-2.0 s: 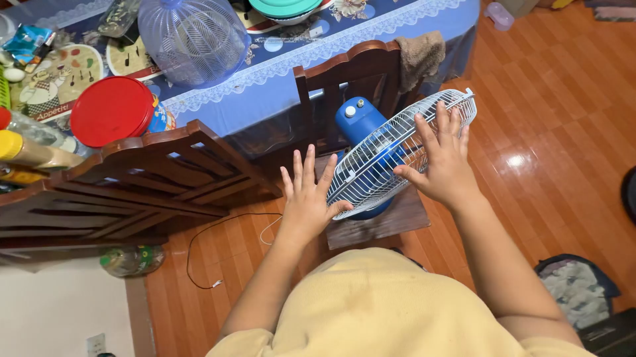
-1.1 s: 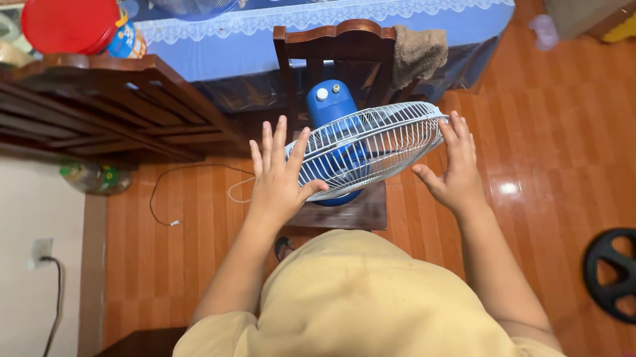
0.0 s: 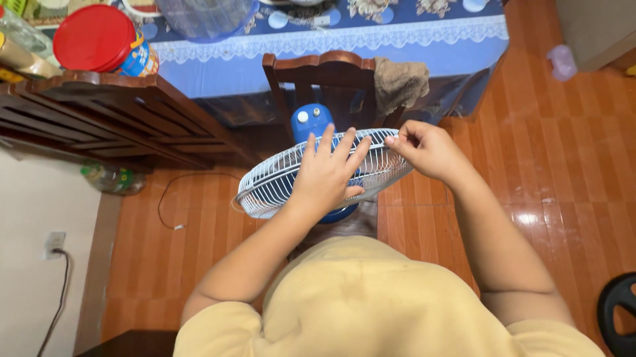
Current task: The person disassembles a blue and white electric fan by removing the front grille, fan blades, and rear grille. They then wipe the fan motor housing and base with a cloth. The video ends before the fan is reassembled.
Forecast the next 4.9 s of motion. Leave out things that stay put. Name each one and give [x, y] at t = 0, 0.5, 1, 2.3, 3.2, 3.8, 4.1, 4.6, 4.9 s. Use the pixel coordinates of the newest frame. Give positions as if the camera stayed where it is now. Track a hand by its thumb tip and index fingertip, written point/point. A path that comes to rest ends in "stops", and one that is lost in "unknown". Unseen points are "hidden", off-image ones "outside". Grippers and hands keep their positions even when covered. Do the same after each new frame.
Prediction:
blue and white electric fan: [318, 147] [310, 149] [313, 148] [318, 148] [311, 155] [302, 148] [300, 148] [314, 158] [327, 155]
white wire front grille: [328, 182] [323, 184] [322, 185] [326, 185] [331, 183] [330, 181] [327, 178] [332, 190] [346, 189]
left hand: [361, 194]/[368, 137] [359, 193]/[364, 146] [357, 197]/[367, 151] [360, 196]/[364, 159] [273, 183]/[274, 176] [275, 183]/[282, 185] [270, 184]/[278, 188] [273, 214]/[252, 185] [263, 215]/[254, 204]
right hand: [388, 141]/[402, 146] [389, 141]/[402, 155] [384, 156]/[408, 164] [386, 157]/[412, 166] [354, 185]/[359, 167] [277, 184]/[284, 170] [277, 182]/[283, 172] [342, 191]/[346, 180] [444, 163]/[441, 156]

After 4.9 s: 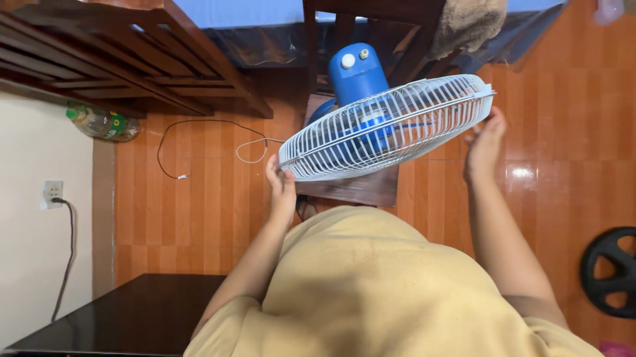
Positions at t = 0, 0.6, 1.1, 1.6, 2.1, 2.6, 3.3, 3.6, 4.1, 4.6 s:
blue and white electric fan: [367, 104] [363, 101] [382, 107] [383, 100] [377, 95] [363, 94] [363, 117] [363, 134] [360, 141] [341, 120]
white wire front grille: [386, 145] [381, 135] [404, 142] [400, 138] [397, 131] [390, 136] [384, 156] [384, 176] [385, 192] [381, 196]
left hand: [287, 170]/[274, 156] [273, 177]/[281, 162] [383, 168]/[364, 130] [451, 135]/[458, 74] [456, 132]/[459, 71] [427, 143]/[434, 96] [275, 185]/[279, 163] [268, 199]/[275, 178] [260, 207]/[268, 184] [251, 205]/[267, 182]
right hand: [497, 119]/[489, 109] [486, 113]/[464, 102] [490, 97]/[498, 99] [464, 84]/[498, 95] [471, 82]/[495, 98] [475, 94]/[487, 70] [497, 114]/[460, 100] [499, 137]/[462, 123] [492, 149]/[456, 137] [484, 160]/[471, 153]

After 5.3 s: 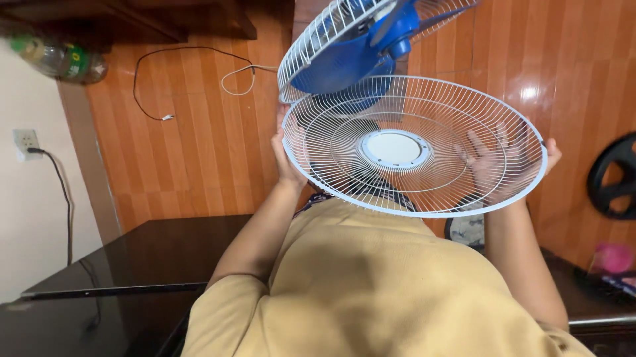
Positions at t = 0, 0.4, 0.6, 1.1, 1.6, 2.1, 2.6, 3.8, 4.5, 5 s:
white wire front grille: [399, 148] [407, 151] [421, 154] [379, 157] [307, 148] [252, 134] [358, 163] outside outside outside
left hand: [278, 129]/[292, 103] [291, 126]/[296, 102] [319, 131]/[321, 119] [314, 175]/[306, 158] [270, 197]/[245, 181] [196, 191]/[174, 173] [298, 183]/[290, 171] outside outside [540, 15]/[517, 8]
right hand: [558, 140]/[508, 113] [557, 149]/[505, 131] [563, 154]/[520, 136] [462, 159]/[451, 154] [406, 137]/[395, 124] [347, 153]/[355, 138] [426, 174]/[419, 173] outside outside outside

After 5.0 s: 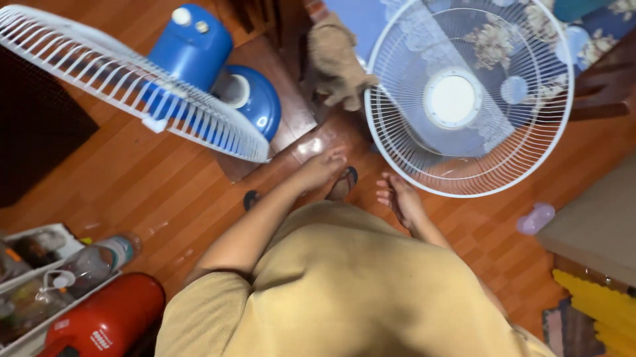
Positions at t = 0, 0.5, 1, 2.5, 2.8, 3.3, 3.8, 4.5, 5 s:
blue and white electric fan: [184, 84] [184, 84] [184, 84] [244, 24] [251, 28] [242, 24] [241, 21] [232, 14] [243, 14]
left hand: [343, 162]/[344, 149] [192, 120]/[206, 111] [141, 76]/[151, 65] [200, 27]/[201, 24] [204, 27]/[204, 28] [207, 35]/[208, 18] [199, 35]/[206, 13] [193, 28]/[205, 2] [198, 29]/[206, 11]
right hand: [395, 176]/[387, 174] [222, 124]/[220, 121] [209, 54]/[196, 62] [217, 59]/[233, 67] [229, 66]/[236, 80] [223, 56]/[236, 61] [241, 70]/[218, 58] [206, 48]/[224, 58] [220, 58]/[232, 67]

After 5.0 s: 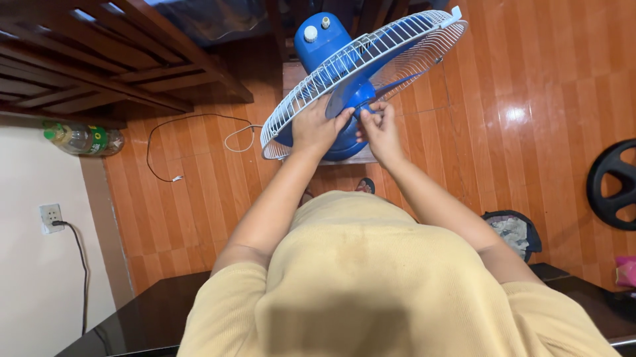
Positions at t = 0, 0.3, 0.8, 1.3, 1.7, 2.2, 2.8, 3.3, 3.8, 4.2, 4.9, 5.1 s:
blue and white electric fan: [341, 71] [343, 74] [343, 76] [345, 77] [345, 74] [348, 72] [353, 74] [357, 83] [354, 87] [350, 83] stops
round blue blade cap: [364, 110] [364, 112] [363, 116] [366, 117] [364, 116] [361, 115] [364, 118] [374, 124] [365, 130] [363, 127] [366, 127] [363, 132]
left hand: [352, 112]/[338, 98] [353, 114]/[341, 90] [354, 113]/[341, 89] [354, 117]/[339, 90] [345, 117]/[331, 94] [341, 114]/[333, 102] [345, 112]/[337, 104] [354, 122]/[346, 109] [348, 128]/[342, 115] [345, 124]/[341, 102] stops
right hand: [362, 115]/[370, 111] [359, 112]/[366, 112] [366, 109]/[362, 118] [372, 123]/[366, 130] [370, 116]/[365, 121] [362, 120]/[366, 117] [378, 114]/[361, 123] [386, 133]/[369, 136] [364, 135]/[375, 131] [360, 130]/[369, 127] [372, 131]/[368, 128] [371, 128]/[366, 132]

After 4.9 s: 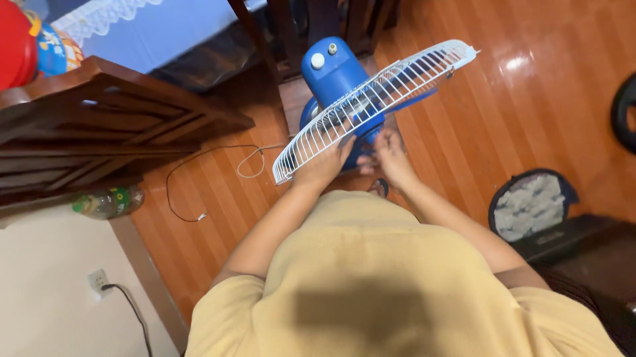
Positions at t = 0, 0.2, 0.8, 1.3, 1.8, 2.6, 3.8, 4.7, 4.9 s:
round blue blade cap: [373, 134] [371, 139] [372, 140] [371, 141] [371, 140] [372, 140] [371, 143] [401, 145] [421, 145]
left hand: [351, 139]/[346, 117] [349, 141]/[346, 118] [352, 143]/[347, 110] [351, 146]/[345, 118] [351, 146]/[345, 114] [353, 142]/[347, 112] [353, 143]/[350, 115] [352, 153]/[341, 127] [339, 168]/[333, 156]
right hand: [380, 138]/[375, 133] [379, 134]/[374, 138] [375, 140]/[378, 131] [379, 131]/[371, 135] [380, 142]/[366, 157] [373, 136]/[361, 154] [383, 137]/[360, 152] [414, 148]/[403, 143] [435, 138]/[416, 142]

